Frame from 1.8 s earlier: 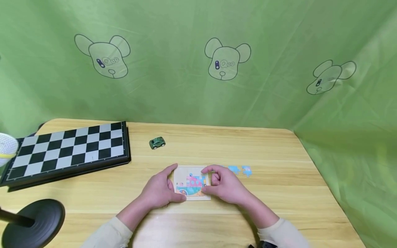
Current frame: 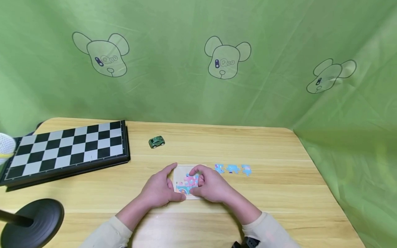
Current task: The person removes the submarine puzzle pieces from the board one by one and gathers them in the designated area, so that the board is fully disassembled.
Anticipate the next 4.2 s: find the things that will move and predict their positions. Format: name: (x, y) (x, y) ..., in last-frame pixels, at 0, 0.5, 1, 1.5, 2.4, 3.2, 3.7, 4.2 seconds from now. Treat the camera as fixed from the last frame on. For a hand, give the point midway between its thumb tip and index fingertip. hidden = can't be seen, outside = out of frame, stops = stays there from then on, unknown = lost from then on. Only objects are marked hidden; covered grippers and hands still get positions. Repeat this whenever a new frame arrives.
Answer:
pink puzzle piece: (190, 180) (191, 181) (198, 182) (217, 181) (235, 181) stops
right hand: (200, 183) (201, 183) (208, 184) (226, 182) (245, 183) (246, 185) (245, 185) (227, 183)

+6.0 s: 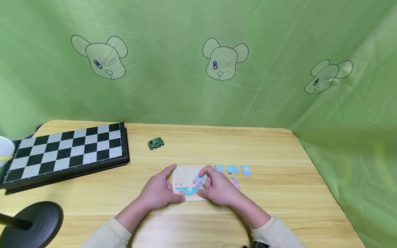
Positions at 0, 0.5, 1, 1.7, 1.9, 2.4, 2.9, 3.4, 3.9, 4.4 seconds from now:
blue and pink puzzle piece: (198, 182) (197, 182) (196, 183) (210, 179) (219, 177) (239, 179) (247, 181) stops
right hand: (208, 184) (210, 182) (211, 183) (224, 180) (232, 180) (251, 180) (260, 183) (261, 184) (251, 181) (224, 179)

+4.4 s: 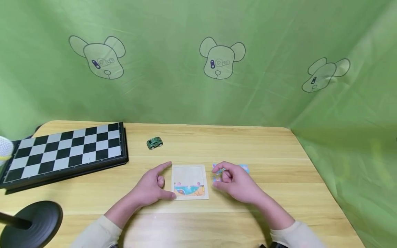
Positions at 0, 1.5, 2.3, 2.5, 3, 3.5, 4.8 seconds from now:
orange and teal striped puzzle piece: (179, 190) (180, 190) (180, 190) (180, 189) (180, 189) (179, 188) (209, 192)
right hand: (222, 178) (192, 188) (192, 187) (193, 187) (193, 187) (191, 189) (221, 192)

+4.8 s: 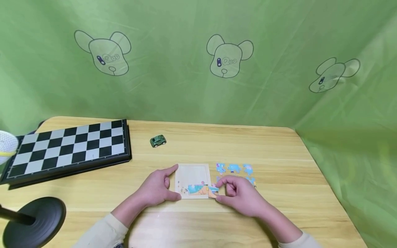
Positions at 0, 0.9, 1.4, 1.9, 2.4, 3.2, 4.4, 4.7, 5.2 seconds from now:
orange and teal striped puzzle piece: (213, 192) (222, 200) (222, 200) (223, 200) hidden hidden hidden hidden (224, 200)
teal puzzle piece: (194, 189) (194, 189) (194, 189) (194, 189) (194, 189) (194, 189) (193, 192) (198, 193) (222, 196)
right hand: (225, 192) (233, 201) (234, 202) (235, 200) (220, 189) (207, 189) (205, 193) (211, 194) (233, 196)

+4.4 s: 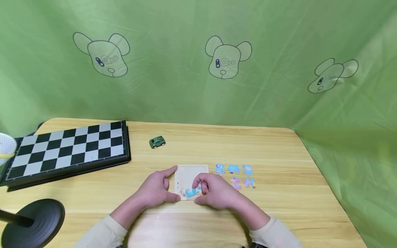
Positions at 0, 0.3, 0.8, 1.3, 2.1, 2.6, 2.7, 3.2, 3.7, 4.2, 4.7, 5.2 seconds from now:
teal puzzle piece: (192, 193) (197, 194) (221, 197) (237, 198) (238, 201) hidden hidden hidden hidden hidden (238, 201) (238, 201)
orange puzzle piece: (203, 190) (203, 190) (203, 190) (203, 190) (203, 190) (203, 190) (203, 190) (200, 186) (201, 186) (219, 188) (241, 196) (252, 197)
right hand: (205, 194) (210, 195) (233, 197) (248, 199) (247, 199) (218, 190) (216, 189) (211, 187) (213, 187) (230, 189) (250, 195) (262, 197)

